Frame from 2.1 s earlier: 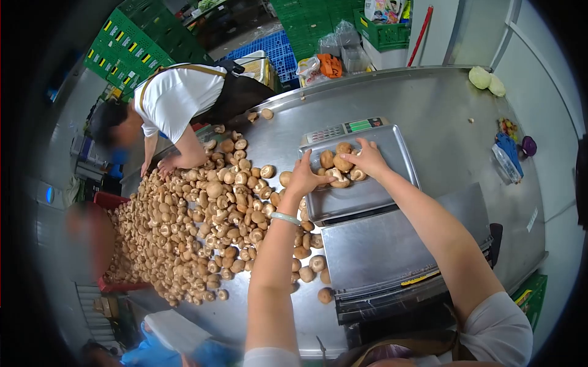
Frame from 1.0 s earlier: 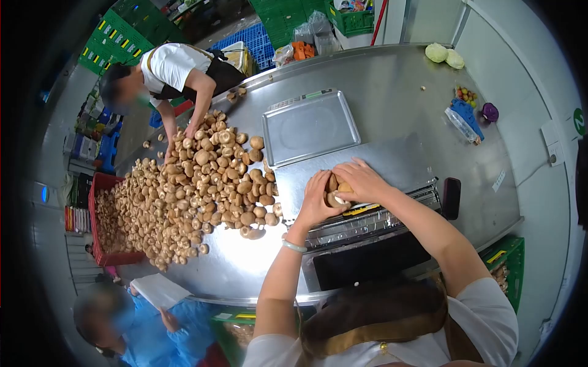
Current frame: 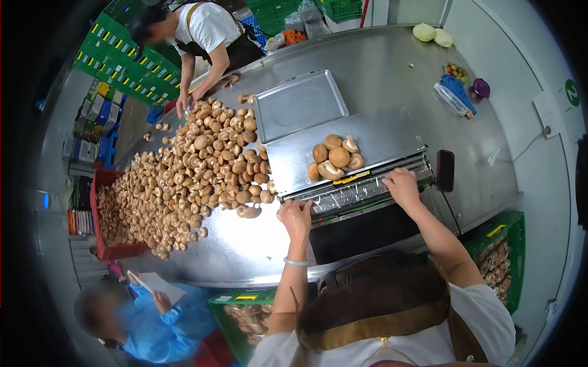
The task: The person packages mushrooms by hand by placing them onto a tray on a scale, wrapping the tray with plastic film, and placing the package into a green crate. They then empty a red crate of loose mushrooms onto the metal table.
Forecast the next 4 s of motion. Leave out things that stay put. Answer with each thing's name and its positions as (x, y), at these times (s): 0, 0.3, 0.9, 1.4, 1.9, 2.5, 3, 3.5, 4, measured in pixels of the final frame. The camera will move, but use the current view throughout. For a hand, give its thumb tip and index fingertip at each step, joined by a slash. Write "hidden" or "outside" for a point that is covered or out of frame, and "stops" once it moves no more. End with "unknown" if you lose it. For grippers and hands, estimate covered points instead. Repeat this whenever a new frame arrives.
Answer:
clear tray of mushrooms: (334, 159) (334, 159) (335, 172) (354, 225) (360, 235) (388, 248) (391, 307) (296, 292) (246, 336)
sheet of clear plastic film: (349, 194) (338, 183) (335, 174) (355, 220) (359, 234) (387, 248) (393, 304) (299, 286) (246, 335)
left hand: (310, 203)/(302, 206) (259, 183)/(262, 190) (312, 165)/(312, 166) (319, 211)/(317, 223) (332, 237)/(324, 236) (370, 232)/(379, 220) (391, 314)/(407, 292) (277, 315)/(281, 294) (237, 339)/(239, 339)
right hand: (383, 182)/(390, 182) (405, 151)/(403, 157) (351, 145)/(355, 148) (376, 186)/(382, 194) (390, 219)/(393, 214) (412, 238)/(409, 237) (396, 286)/(395, 284) (303, 296)/(289, 273) (269, 328)/(253, 325)

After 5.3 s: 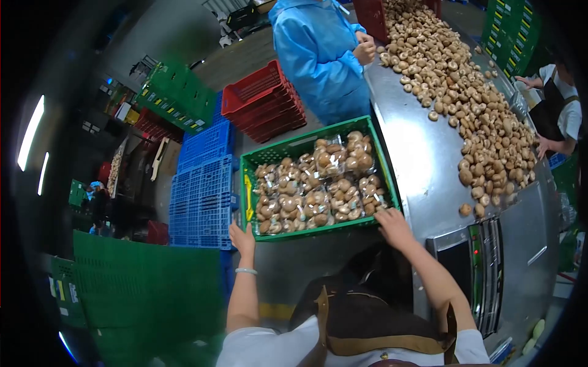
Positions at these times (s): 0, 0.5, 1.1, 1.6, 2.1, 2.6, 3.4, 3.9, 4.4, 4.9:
green crate of mushroom packages: (317, 183) (302, 186) (305, 181) (312, 192) stops
red plastic crate: (386, 17) (386, 17) (386, 17) (386, 17) (386, 17) (386, 17) outside outside (434, 20) (460, 53)
left hand: (250, 224)/(235, 221) (248, 228)/(241, 221) (205, 183)/(210, 182) (213, 127)/(217, 128) (269, 53)/(273, 55) (317, 20)/(320, 23) unknown
right hand: (382, 230)/(378, 216) (283, 228)/(281, 217) (237, 217)/(242, 208) (214, 95)/(215, 93) (277, 43)/(280, 45) outside outside outside/(419, 5) (459, 32)/(455, 35) (493, 80)/(490, 81)

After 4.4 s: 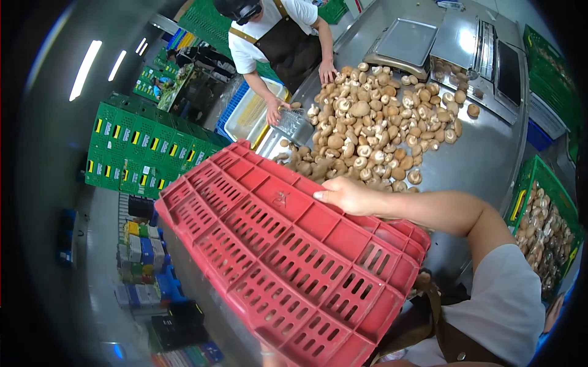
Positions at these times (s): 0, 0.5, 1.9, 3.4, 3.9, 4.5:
red plastic crate: (289, 257) (335, 187) (296, 242) outside outside hidden
right hand: (314, 195)/(316, 203) (392, 100)/(387, 109) (394, 150)/(390, 155) (263, 252)/(262, 250) outside unknown

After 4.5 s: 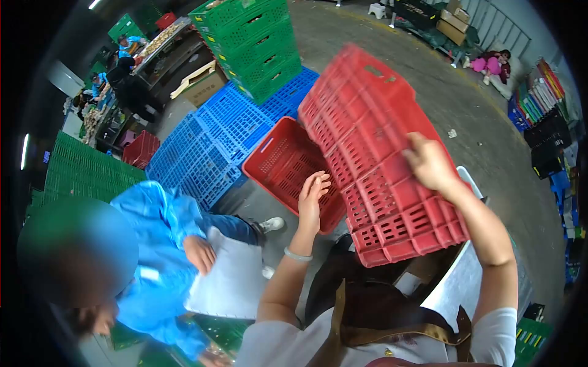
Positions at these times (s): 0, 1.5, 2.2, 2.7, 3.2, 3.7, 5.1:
red plastic crate: (381, 161) (298, 153) (308, 149) (316, 145) (319, 122) stops
left hand: (318, 179)/(323, 172) (262, 177)/(256, 167) (270, 171)/(262, 169) (279, 163)/(265, 166) (211, 202)/(212, 207) (166, 267)/(175, 269) outside
right hand: (405, 153)/(409, 138) (352, 171)/(360, 152) (360, 165)/(362, 149) (365, 166)/(366, 154) (254, 146)/(250, 140) (178, 204)/(178, 204) outside

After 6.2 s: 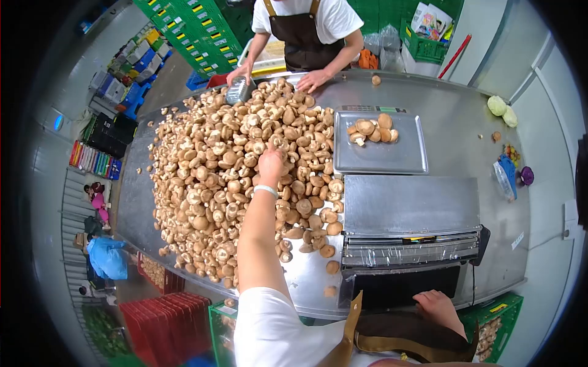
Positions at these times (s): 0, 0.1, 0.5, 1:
left hand: (279, 155)/(278, 156) (281, 156)/(281, 156) (285, 156)/(283, 155) (270, 262)/(274, 264)
right hand: (419, 307)/(417, 299) (417, 300)/(415, 292) (413, 298)/(411, 291) (404, 323)/(403, 319)

